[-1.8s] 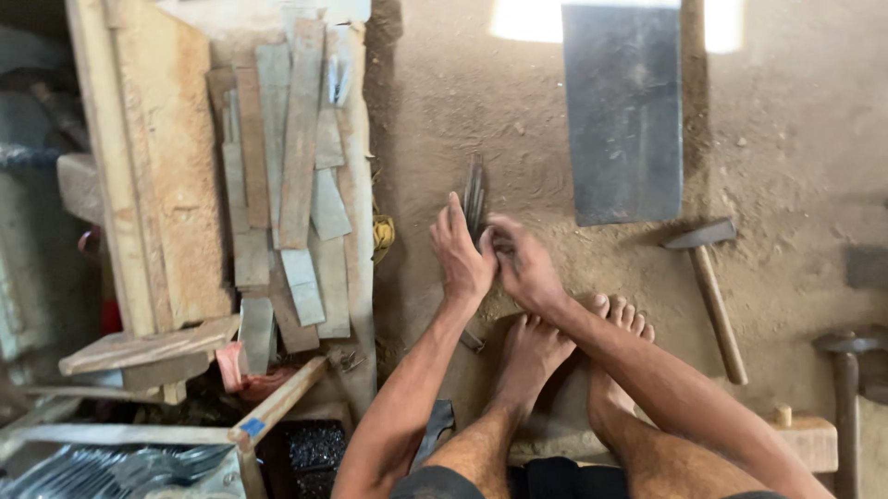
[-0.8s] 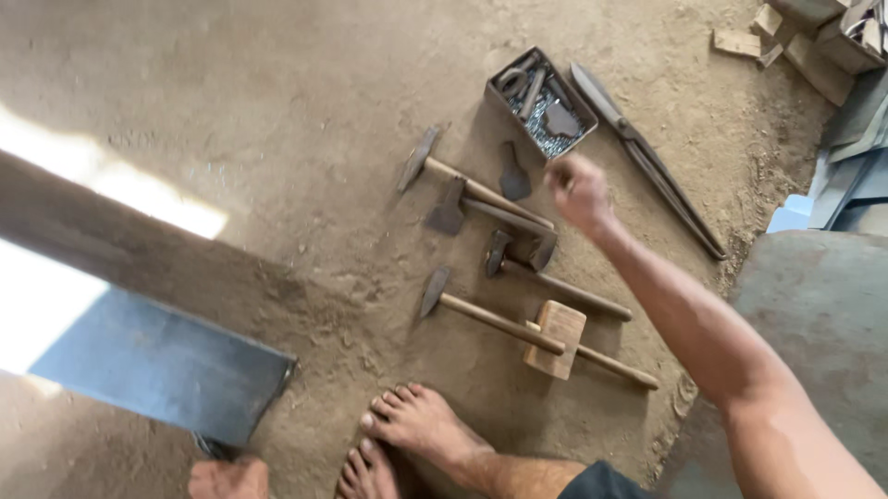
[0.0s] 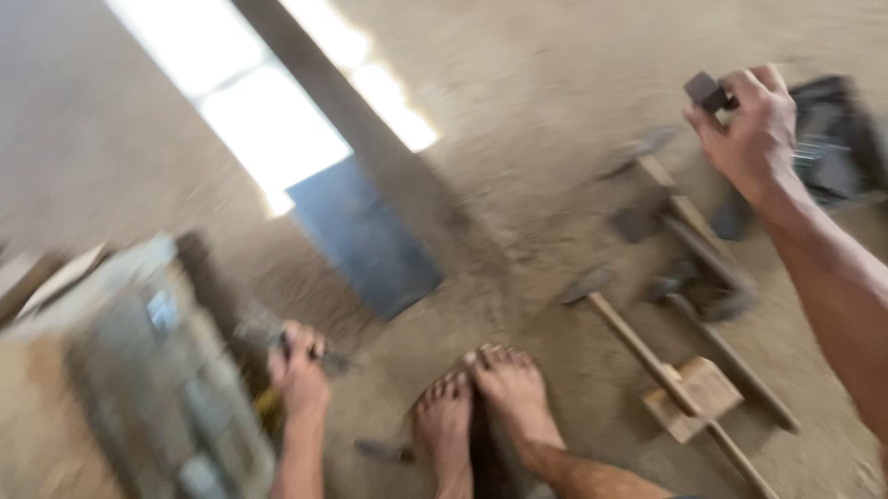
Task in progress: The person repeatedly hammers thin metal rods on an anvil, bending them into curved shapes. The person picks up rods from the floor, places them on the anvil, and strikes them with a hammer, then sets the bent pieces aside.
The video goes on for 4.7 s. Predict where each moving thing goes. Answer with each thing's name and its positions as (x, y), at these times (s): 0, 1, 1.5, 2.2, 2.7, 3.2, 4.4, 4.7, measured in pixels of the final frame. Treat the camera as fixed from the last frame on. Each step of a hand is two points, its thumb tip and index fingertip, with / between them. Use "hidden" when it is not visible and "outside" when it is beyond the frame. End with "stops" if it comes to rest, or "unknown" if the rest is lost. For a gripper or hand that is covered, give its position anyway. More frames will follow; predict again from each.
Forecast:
bundle of thin metal rods: (291, 348) (294, 348) (301, 353) (297, 324) stops
hammer with dark handle: (724, 353) (724, 353) (706, 324) (558, 337) (524, 328) (525, 331) (456, 351) (490, 344)
oval metal ring: (709, 93) (373, 279) stops
few thin metal rods: hidden hidden hidden hidden (309, 327) (284, 317) (354, 312) (313, 270)
left hand: (299, 329)/(296, 339) (334, 300)/(343, 327) (324, 308)/(341, 329) (328, 296)/(310, 300) (306, 320)/(304, 316) (287, 315)/(284, 304) (353, 323)/(348, 309) (325, 269)/(317, 263)
right hand: (682, 105)/(713, 92) (581, 308)/(589, 274) (669, 314)/(679, 303) (532, 330)/(532, 300) (521, 327)/(522, 306) (525, 335)/(526, 312) (411, 334)/(407, 337) (379, 302)/(365, 253)

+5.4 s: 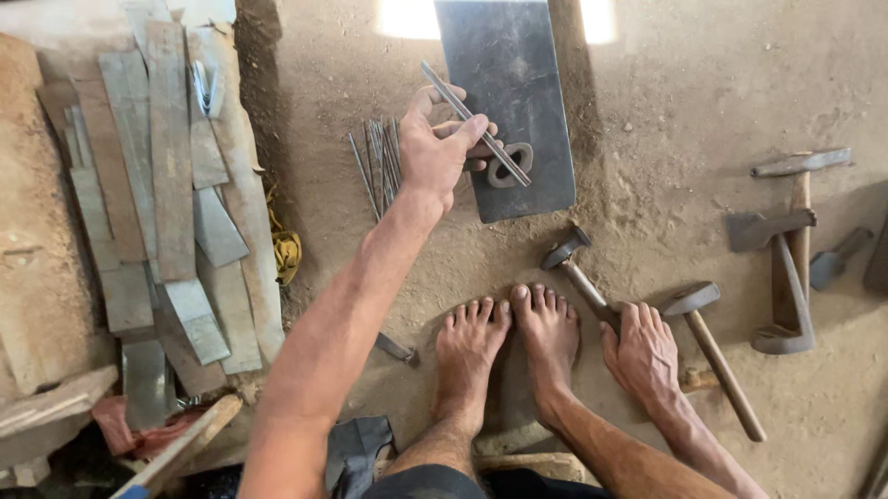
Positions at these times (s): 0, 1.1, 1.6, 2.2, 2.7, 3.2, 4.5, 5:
hammer with dark handle: (597, 298) (596, 260) (639, 264) (619, 236) (583, 241) (690, 302) (689, 353) (639, 244)
left hand: (480, 119)/(463, 92) (486, 116)/(470, 95) (485, 118)/(470, 99) (486, 115)/(471, 94) (487, 114)/(473, 93) (488, 118)/(472, 99) (495, 121)/(479, 114) (497, 123)/(483, 116)
right hand: (602, 325)/(621, 307) (608, 290)/(613, 296) (618, 289)/(618, 296) (617, 285)/(625, 291) (611, 290)/(620, 302) (630, 296)/(637, 303) (610, 288)/(632, 298) (622, 278)/(634, 288)

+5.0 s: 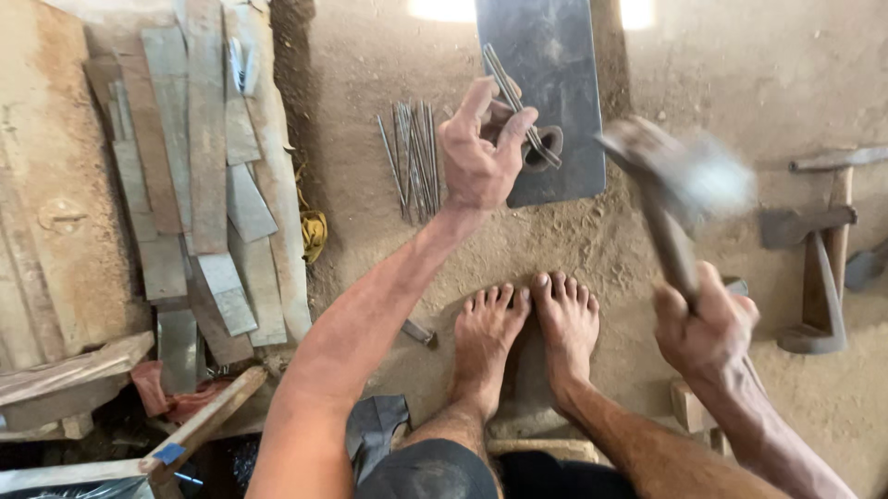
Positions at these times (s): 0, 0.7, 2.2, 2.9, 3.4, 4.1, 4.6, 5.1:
hammer with dark handle: (669, 236) (745, 345) (704, 196) (626, 159) (607, 165) (589, 158) (647, 253) (641, 252)
few thin metal rods: (520, 108) (524, 112) (526, 33) (538, 26) (535, 24) (537, 10) (443, 112) (414, 105)
left hand: (530, 106)/(516, 99) (531, 109)/(520, 105) (535, 38)/(525, 26) (544, 25)/outside (546, 24)/outside (545, 23)/(537, 13) (451, 135)/(451, 117) (419, 119)/(413, 113)
right hand: (647, 270)/(659, 280) (641, 272)/(655, 276) (686, 258)/(707, 258) (617, 226)/(648, 170) (630, 224)/(650, 176) (611, 228)/(630, 180) (648, 299)/(671, 272) (644, 301)/(666, 282)

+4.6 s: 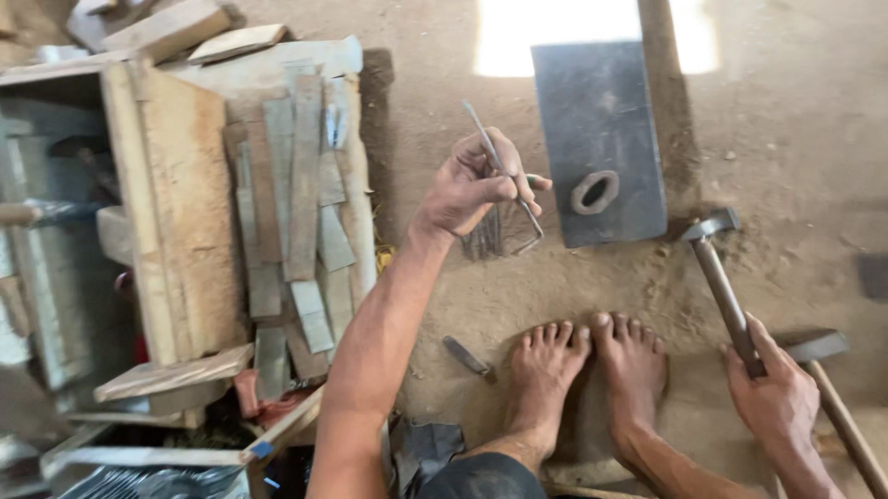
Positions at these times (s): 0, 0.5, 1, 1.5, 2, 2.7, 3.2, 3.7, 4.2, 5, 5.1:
hammer with dark handle: (724, 298) (718, 296) (722, 299) (721, 298) (720, 301) (717, 299) (726, 302) (712, 291) (763, 301) (704, 290) (691, 253)
few thin metal rods: (504, 173) (480, 158) (416, 236) (420, 256) stops
few thin metal rods: hidden hidden hidden hidden (462, 196) (559, 108) (578, 199) (576, 135) (567, 155) stops
left hand: (512, 186)/(513, 171) (484, 167)/(478, 161) (422, 261)/(408, 251) (489, 193)/(459, 182) (471, 194)/(470, 185) (571, 121)/(574, 106) (601, 210)/(599, 189) (585, 135)/(583, 125) (572, 150)/(553, 124) (572, 143)/(554, 122) (571, 142)/(554, 120)
right hand: (727, 348)/(754, 320) (724, 350)/(750, 330) (725, 351)/(746, 335) (722, 350)/(746, 326) (720, 351)/(746, 327) (711, 328)/(737, 291) (616, 256)/(607, 259) (701, 319)/(735, 289) (763, 359)/(793, 336) (716, 319)/(730, 337) (715, 319)/(732, 332)

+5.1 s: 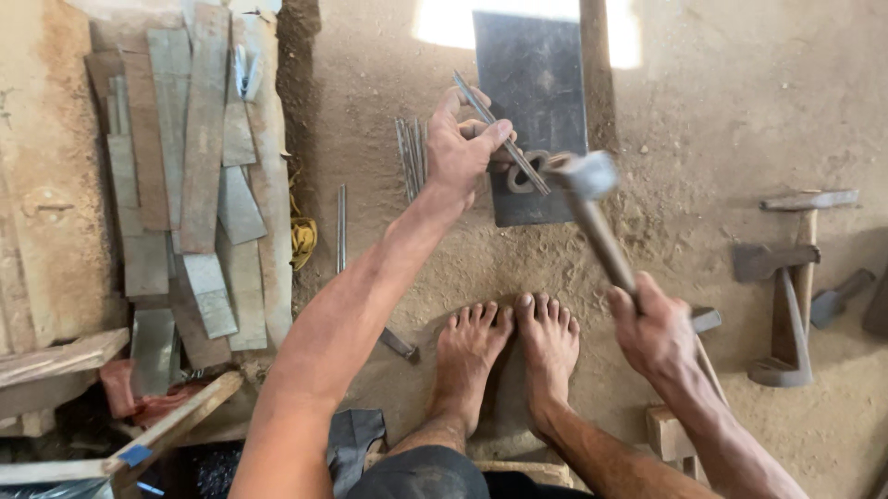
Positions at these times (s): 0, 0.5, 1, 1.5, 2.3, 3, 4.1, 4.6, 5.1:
hammer with dark handle: (604, 238) (691, 332) (637, 234) (630, 277) (658, 261) (701, 370) (591, 238) (617, 262) (644, 246)
few thin metal rods: (501, 132) (502, 131) (501, 130) (502, 129) (502, 129) (506, 131) (502, 129) (512, 137) (495, 92)
left hand: (504, 121)/(488, 97) (504, 125)/(487, 100) (505, 122)/(486, 99) (504, 120)/(485, 97) (503, 127)/(482, 108) (510, 128)/(487, 113) (514, 132)/(501, 134) (517, 131)/(507, 131) (507, 88)/(494, 76)
right hand: (620, 299)/(632, 311) (636, 300)/(635, 304) (641, 292)/(643, 304) (630, 286)/(639, 299) (636, 291)/(637, 295) (633, 304)/(637, 304) (623, 297)/(638, 304) (621, 291)/(636, 299) (648, 295)/(659, 305)

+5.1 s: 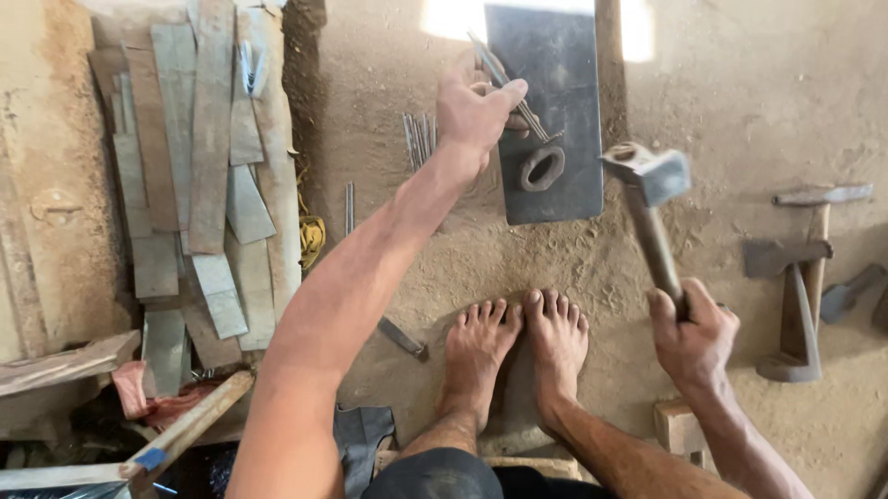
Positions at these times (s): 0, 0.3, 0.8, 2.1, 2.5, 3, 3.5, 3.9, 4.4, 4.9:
hammer with dark handle: (655, 243) (668, 220) (598, 192) (632, 265) stops
few thin metal rods: (511, 90) (524, 45) (529, 50) (362, 182) (344, 218) (351, 213) stops
left hand: (518, 82)/(504, 70) (531, 45)/(517, 12) (535, 56)/outside (369, 190)/(356, 168) (346, 230)/(333, 205) (434, 164)/(401, 161) (410, 168)/(405, 155) (420, 166)/(412, 159) (413, 169)/(415, 172) (432, 166)/(423, 170)
right hand: (659, 292)/(669, 302) (644, 279)/(673, 247) (597, 254)/(623, 204) (639, 309)/(655, 301) (641, 314)/(653, 300) (639, 309)/(655, 299) stops

